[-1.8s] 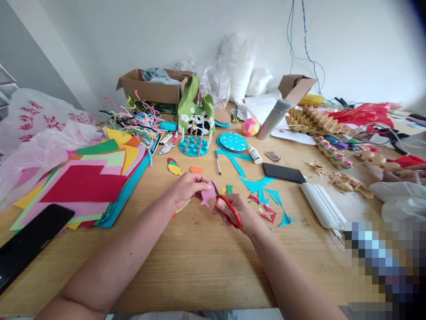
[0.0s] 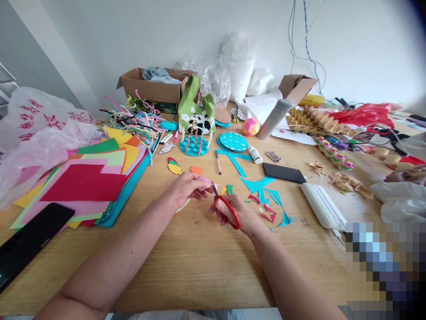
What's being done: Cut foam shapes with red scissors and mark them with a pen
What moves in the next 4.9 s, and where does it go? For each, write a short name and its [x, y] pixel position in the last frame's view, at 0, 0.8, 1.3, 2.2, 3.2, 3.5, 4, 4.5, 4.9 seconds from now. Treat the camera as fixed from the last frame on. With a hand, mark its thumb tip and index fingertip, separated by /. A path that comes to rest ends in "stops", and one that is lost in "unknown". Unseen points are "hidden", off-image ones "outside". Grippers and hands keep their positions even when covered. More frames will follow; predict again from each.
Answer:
pink foam piece: [205, 181] [207, 186] [207, 187] [206, 184] [207, 189] [207, 193] stops

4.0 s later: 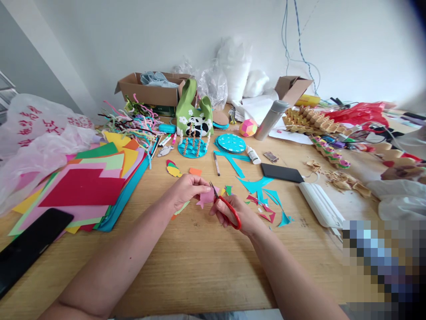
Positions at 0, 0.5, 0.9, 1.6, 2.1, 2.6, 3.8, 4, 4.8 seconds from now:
red-handled scissors: [224, 204] [224, 205] [224, 205] [224, 205] [223, 205] [223, 205] [213, 211] [225, 208] [235, 195]
pink foam piece: [206, 196] [206, 197] [206, 197] [206, 197] [206, 197] [206, 197] [188, 172] [189, 173] hidden
left hand: [213, 190]/[210, 192] [214, 191]/[210, 193] [213, 190]/[209, 194] [213, 191]/[209, 193] [213, 191]/[210, 193] [213, 191]/[211, 193] [192, 165]/[190, 165] [193, 166]/[191, 167] [203, 191]/[206, 186]
right hand: [214, 201]/[214, 218] [213, 201]/[214, 218] [213, 203]/[215, 218] [211, 202]/[214, 218] [212, 201]/[214, 217] [211, 202]/[214, 217] [215, 208]/[216, 209] [227, 204]/[228, 206] [215, 193]/[218, 189]

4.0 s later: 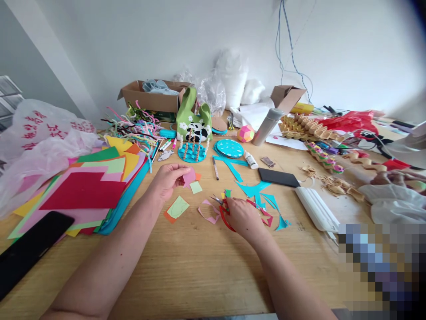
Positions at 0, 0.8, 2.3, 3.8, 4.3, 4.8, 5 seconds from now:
red-handled scissors: [224, 212] [233, 199] [231, 200] stops
pink foam piece: [189, 177] hidden [170, 174] stops
left hand: [193, 170]/[191, 171] [202, 194]/[206, 190] [174, 202]/[179, 197] [174, 202]/[178, 198] [175, 202]/[179, 197] [180, 210]/[182, 197] [179, 212]/[185, 198]
right hand: [226, 208]/[227, 210] [214, 197]/[217, 193] [214, 195]/[217, 195] [213, 197]/[216, 198] stops

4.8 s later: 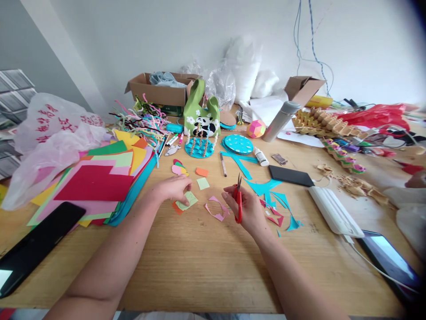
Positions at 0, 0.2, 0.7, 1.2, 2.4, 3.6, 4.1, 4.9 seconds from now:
red-handled scissors: [239, 198] [239, 198] [239, 199] [238, 199] [237, 200] hidden [232, 207] [235, 208]
light green foam rectangle: [188, 201] [189, 199] [188, 200] [184, 202] hidden [215, 174] [218, 176] [218, 177]

